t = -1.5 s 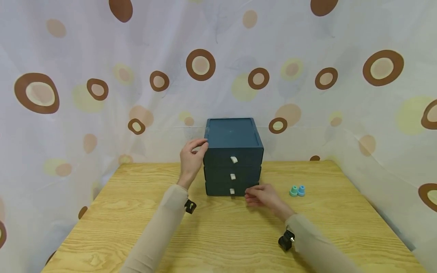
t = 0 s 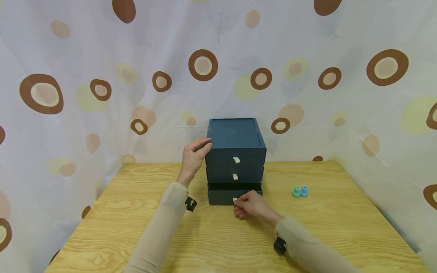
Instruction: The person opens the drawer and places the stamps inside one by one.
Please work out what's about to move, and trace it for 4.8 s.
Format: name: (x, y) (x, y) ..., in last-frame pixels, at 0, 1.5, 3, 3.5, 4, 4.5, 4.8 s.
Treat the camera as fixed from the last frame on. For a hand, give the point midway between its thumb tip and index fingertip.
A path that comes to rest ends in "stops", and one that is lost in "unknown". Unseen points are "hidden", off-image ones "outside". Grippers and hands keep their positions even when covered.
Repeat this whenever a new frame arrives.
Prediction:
dark blue drawer with white tab: (234, 196) (235, 208) stops
right hand: (239, 202) (240, 216) (261, 186) (268, 182) (280, 179) (292, 174) (299, 175)

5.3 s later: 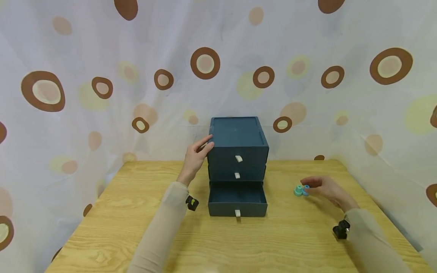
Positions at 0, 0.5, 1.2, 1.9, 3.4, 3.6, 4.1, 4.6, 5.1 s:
small blue stamp: (306, 190) (305, 190) (301, 176) (274, 181) (239, 191) (237, 191) (236, 192) (235, 193) (231, 192)
right hand: (304, 183) (305, 185) (301, 171) (276, 176) (241, 186) (239, 186) (239, 187) (237, 187) (233, 186)

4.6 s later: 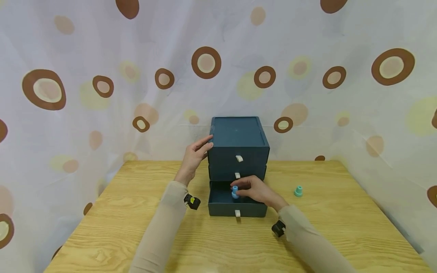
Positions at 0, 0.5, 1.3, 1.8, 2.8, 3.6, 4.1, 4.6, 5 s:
right hand: (238, 187) (234, 186) (232, 188) (237, 187) (263, 178) (279, 178) (291, 176) (298, 176) (299, 181)

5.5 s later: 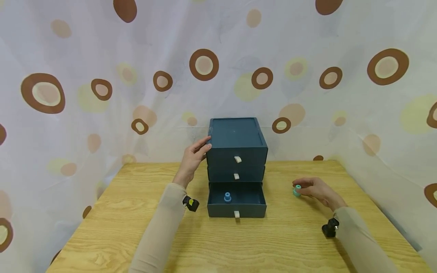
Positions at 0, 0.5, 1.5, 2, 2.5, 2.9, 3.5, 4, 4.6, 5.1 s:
small mint green stamp: (297, 190) (295, 189) (280, 185) (273, 185) (263, 184) (260, 186) (255, 186) (250, 187) (244, 189) (242, 191)
right hand: (296, 183) (295, 182) (281, 181) (274, 180) (265, 180) (262, 181) (257, 181) (252, 182) (246, 185) (245, 187)

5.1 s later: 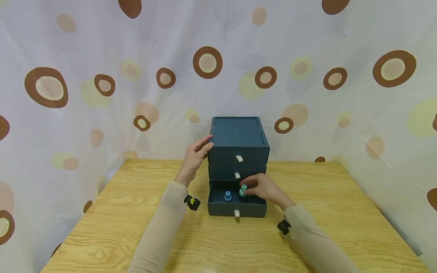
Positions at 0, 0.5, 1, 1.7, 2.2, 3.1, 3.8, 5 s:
dark blue drawer with white tab: (237, 208) (237, 208) (237, 208) (237, 208) (237, 208) (235, 207) (234, 202) (233, 195)
right hand: (246, 186) (246, 187) (247, 186) (243, 191) (243, 202) (241, 211) (239, 206) (238, 198)

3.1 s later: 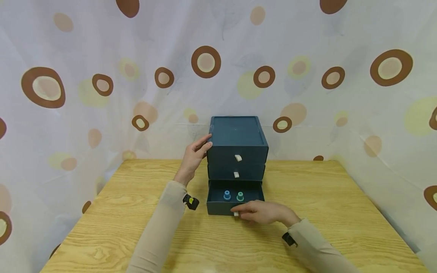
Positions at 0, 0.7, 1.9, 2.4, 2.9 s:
dark blue drawer with white tab: (234, 206) (233, 201) (232, 195) (232, 190) (231, 186)
right hand: (240, 210) (238, 206) (237, 197) (237, 193) (237, 188)

